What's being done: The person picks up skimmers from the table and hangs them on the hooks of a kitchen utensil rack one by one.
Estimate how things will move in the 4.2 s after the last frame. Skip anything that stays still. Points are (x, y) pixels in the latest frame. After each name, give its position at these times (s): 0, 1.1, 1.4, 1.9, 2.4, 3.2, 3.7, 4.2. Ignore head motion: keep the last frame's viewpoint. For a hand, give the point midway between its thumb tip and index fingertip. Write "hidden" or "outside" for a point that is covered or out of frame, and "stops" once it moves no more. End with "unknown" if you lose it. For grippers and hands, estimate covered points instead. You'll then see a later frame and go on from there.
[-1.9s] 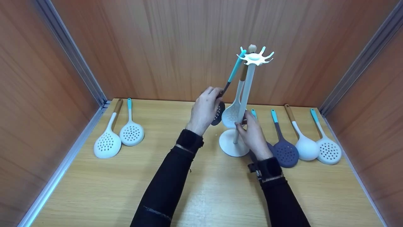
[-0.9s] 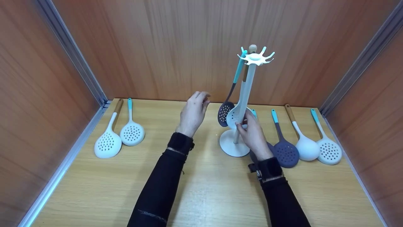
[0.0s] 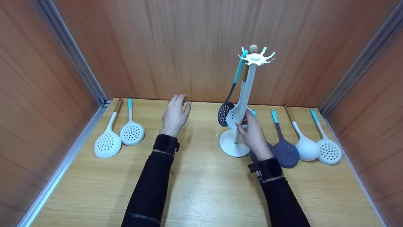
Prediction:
left hand: (186, 100) (166, 103) (162, 105) (155, 107) (147, 110) (137, 113) (135, 115) (134, 116)

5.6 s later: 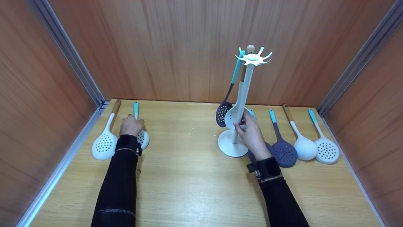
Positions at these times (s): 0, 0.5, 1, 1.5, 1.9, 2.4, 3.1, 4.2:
white skimmer with teal handle: (136, 124) (138, 123) (139, 119) (140, 111) (144, 107) (147, 102) (149, 95) (162, 89)
left hand: (135, 121) (137, 119) (139, 114) (140, 107) (142, 103) (145, 99) (148, 94) (161, 87)

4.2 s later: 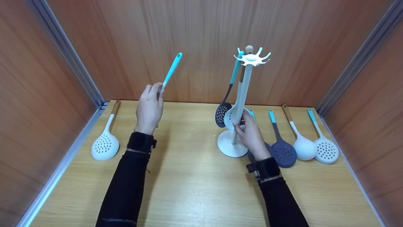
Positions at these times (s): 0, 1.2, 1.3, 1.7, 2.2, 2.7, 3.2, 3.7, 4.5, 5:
white skimmer with teal handle: (161, 90) (171, 87) (173, 86) (176, 87) (180, 86) (185, 86) (191, 87) (197, 89) (204, 92) (206, 94)
left hand: (160, 87) (170, 86) (171, 86) (174, 86) (178, 85) (183, 85) (189, 86) (195, 88) (203, 91) (204, 92)

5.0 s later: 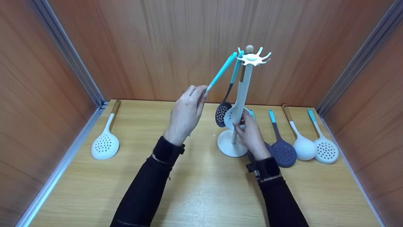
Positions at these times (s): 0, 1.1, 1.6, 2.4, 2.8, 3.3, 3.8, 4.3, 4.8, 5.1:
white skimmer with teal handle: (206, 93) (212, 96) (215, 98) (219, 99) (221, 99) stops
left hand: (205, 92) (211, 95) (213, 98) (216, 102) (216, 104) (217, 106) (215, 106) (209, 105) (197, 103) (192, 103)

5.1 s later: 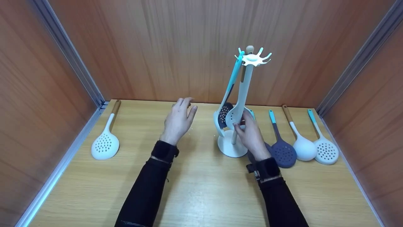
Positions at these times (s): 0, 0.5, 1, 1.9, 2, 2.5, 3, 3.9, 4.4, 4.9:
left hand: (192, 103) (182, 104) (173, 104) (161, 106) (160, 106) (152, 106) (143, 107) (128, 113) (121, 115) (115, 116)

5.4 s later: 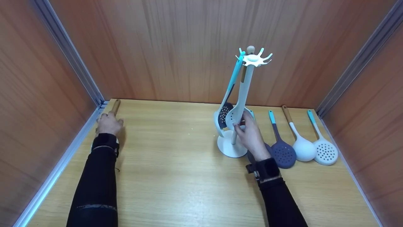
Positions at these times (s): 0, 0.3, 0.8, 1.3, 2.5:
white skimmer with wooden handle: (107, 129) (108, 129) (110, 128) (113, 127) (118, 125)
left hand: (113, 117) (113, 118) (114, 118) (116, 118) (122, 117)

